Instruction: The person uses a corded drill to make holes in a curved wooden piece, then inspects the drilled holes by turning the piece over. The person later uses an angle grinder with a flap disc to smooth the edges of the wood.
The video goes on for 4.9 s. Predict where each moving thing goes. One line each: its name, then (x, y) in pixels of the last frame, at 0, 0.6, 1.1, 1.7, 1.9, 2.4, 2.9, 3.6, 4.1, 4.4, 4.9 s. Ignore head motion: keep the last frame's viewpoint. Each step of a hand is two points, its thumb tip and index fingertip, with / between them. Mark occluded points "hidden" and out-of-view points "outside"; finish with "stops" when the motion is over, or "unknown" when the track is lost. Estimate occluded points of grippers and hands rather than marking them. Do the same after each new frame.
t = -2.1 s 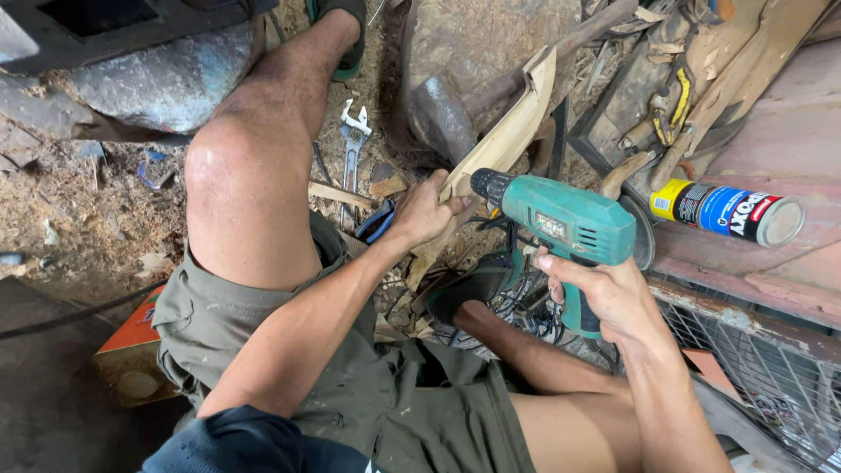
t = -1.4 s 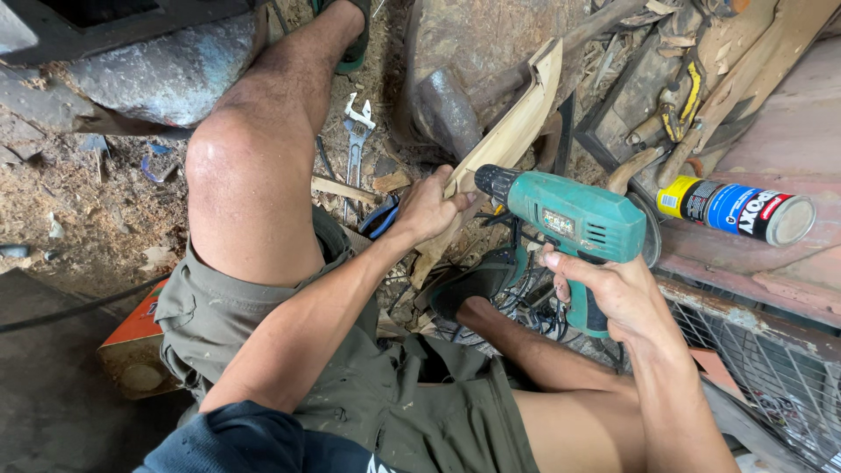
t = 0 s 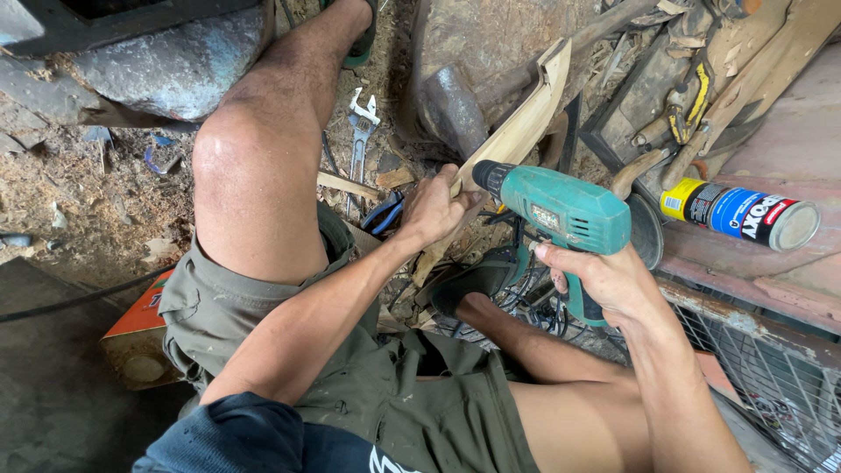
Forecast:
teal corded drill: (561, 212) (555, 209) (555, 212) (557, 221) (611, 235) (626, 214) (608, 200) (611, 196) (610, 194) (607, 191) (601, 187)
curved light wooden piece: (509, 139) (509, 139) (508, 138) (506, 143) (497, 150) (454, 194) (454, 193) (460, 188) stops
left hand: (477, 194)/(459, 181) (474, 194)/(461, 180) (480, 195)/(460, 179) (477, 196)/(457, 181) (474, 198)/(459, 183) (435, 246)/(412, 219) (433, 246)/(403, 217) (438, 242)/(409, 214) (438, 243)/(417, 216) (439, 243)/(406, 213) (441, 245)/(413, 216)
right hand: (537, 255)/(539, 233) (534, 251)/(535, 228) (533, 257)/(536, 240) (534, 267)/(537, 244) (578, 282)/(579, 253) (598, 261)/(604, 234) (582, 246)/(588, 218) (582, 242)/(588, 212) (582, 241)/(587, 212) (577, 236)/(582, 210) (573, 233)/(577, 208)

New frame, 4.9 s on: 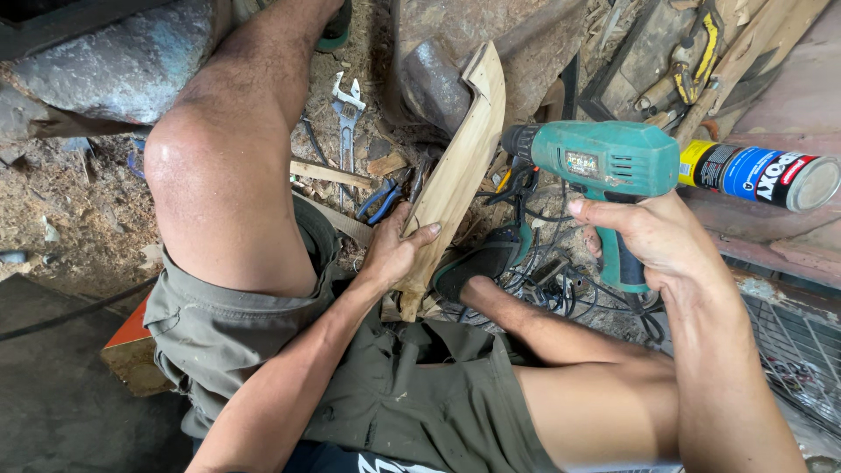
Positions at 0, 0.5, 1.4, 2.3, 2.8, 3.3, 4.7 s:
teal corded drill: (599, 159) (595, 159) (587, 156) (709, 182) (524, 231) (530, 228) (547, 236)
curved light wooden piece: (459, 168) (458, 166) (458, 167) (467, 142) (496, 180) (478, 176) (731, 458)
left hand: (438, 230)/(408, 202) (437, 230)/(407, 202) (437, 226)/(406, 199) (428, 209)/(401, 180) (457, 214)/(436, 177) (445, 199)/(423, 172) outside
right hand: (571, 211)/(574, 184) (570, 210)/(573, 182) (560, 206)/(563, 184) (667, 239)/(700, 192) (509, 261)/(547, 230) (506, 253)/(548, 235) (410, 395)/(421, 393)

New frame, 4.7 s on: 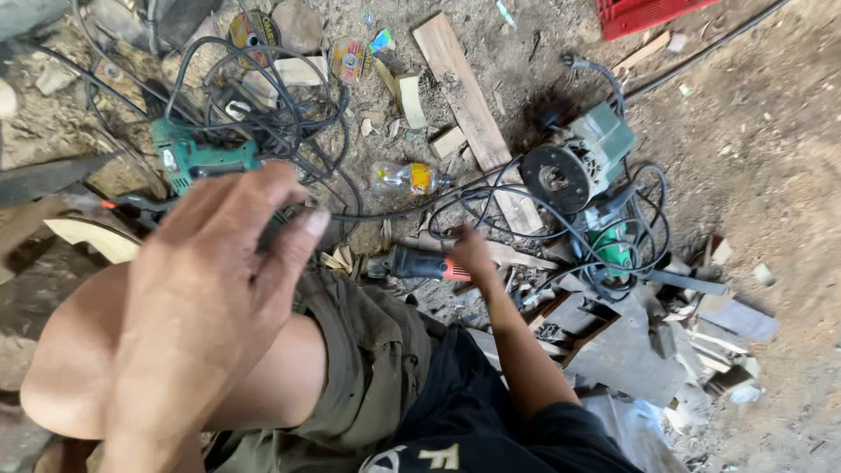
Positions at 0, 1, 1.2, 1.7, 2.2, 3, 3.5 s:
curved light wooden piece: (95, 238) (151, 286) (157, 268) outside outside hidden outside
orange and black angle grinder: (418, 265) (184, 6) outside outside hidden hidden outside
left hand: (311, 223)/(283, 184) (185, 305)/(160, 303) (226, 290)/(172, 294) (33, 431)/(6, 362) outside outside outside

